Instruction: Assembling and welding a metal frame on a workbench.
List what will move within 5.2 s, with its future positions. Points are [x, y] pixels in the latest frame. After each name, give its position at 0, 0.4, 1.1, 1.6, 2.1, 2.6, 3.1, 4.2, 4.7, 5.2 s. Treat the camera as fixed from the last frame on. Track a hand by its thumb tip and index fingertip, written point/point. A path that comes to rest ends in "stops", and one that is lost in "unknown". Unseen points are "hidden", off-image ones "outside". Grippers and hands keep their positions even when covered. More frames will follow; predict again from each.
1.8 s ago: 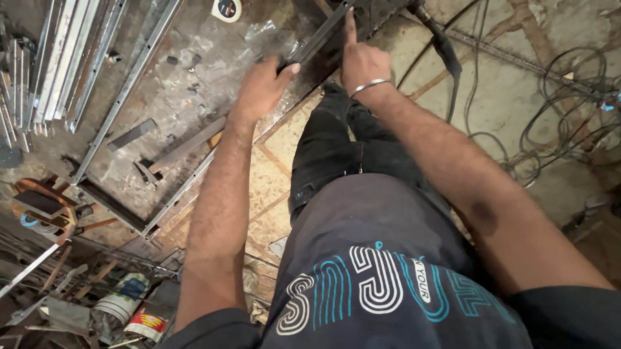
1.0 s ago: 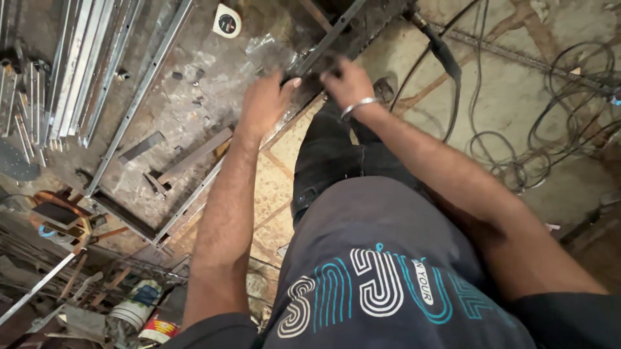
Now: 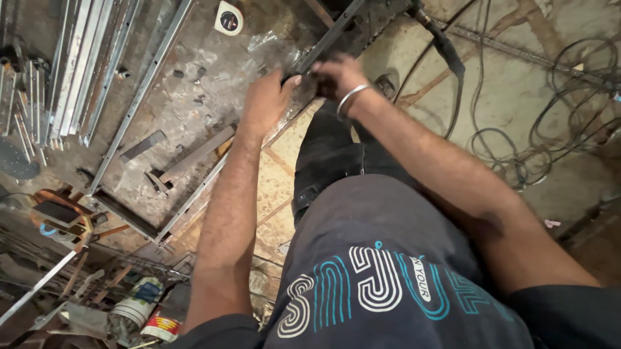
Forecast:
left hand: [300, 78]/[285, 81] [302, 80]/[286, 82] [299, 85]/[286, 87] [286, 91]/[286, 89] [287, 89]/[286, 87] [300, 90]/[275, 75] [307, 99]/[272, 80] unknown
right hand: [317, 64]/[323, 54] [374, 7]/[377, 2] [388, 18]/[389, 16] [309, 69]/[300, 47] [304, 66]/[294, 48] [247, 48]/[233, 5] [259, 54]/[247, 31] [357, 59]/[346, 21] stops

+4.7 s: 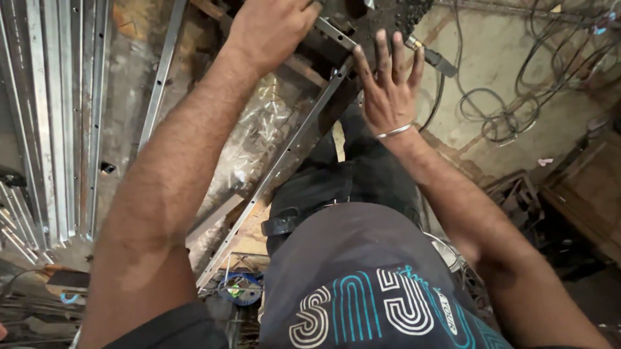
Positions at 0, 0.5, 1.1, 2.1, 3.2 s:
left hand: [306, 25]/[307, 15] [312, 33]/[313, 6] [319, 35]/[319, 4] [317, 28]/[319, 0] [316, 29]/[316, 3]
right hand: [377, 78]/[359, 48] [374, 75]/[358, 46] [365, 40]/[370, 52] [362, 45]/[378, 51] [352, 42]/[364, 44]

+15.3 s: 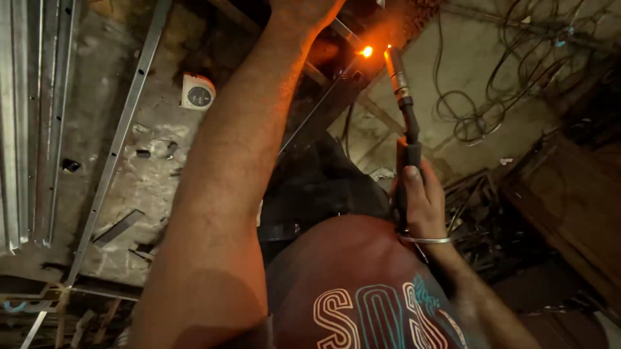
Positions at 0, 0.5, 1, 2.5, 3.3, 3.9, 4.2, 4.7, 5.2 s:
welding torch with black handle: [409, 126] [419, 140] [440, 169] [349, 134] [306, 259] [288, 250] stops
right hand: [409, 167]/[402, 154] [418, 182]/[408, 174] [433, 207]/[419, 195] [380, 163]/[372, 148] [312, 288]/[315, 277] [294, 291]/[305, 274] [287, 290]/[301, 272] stops

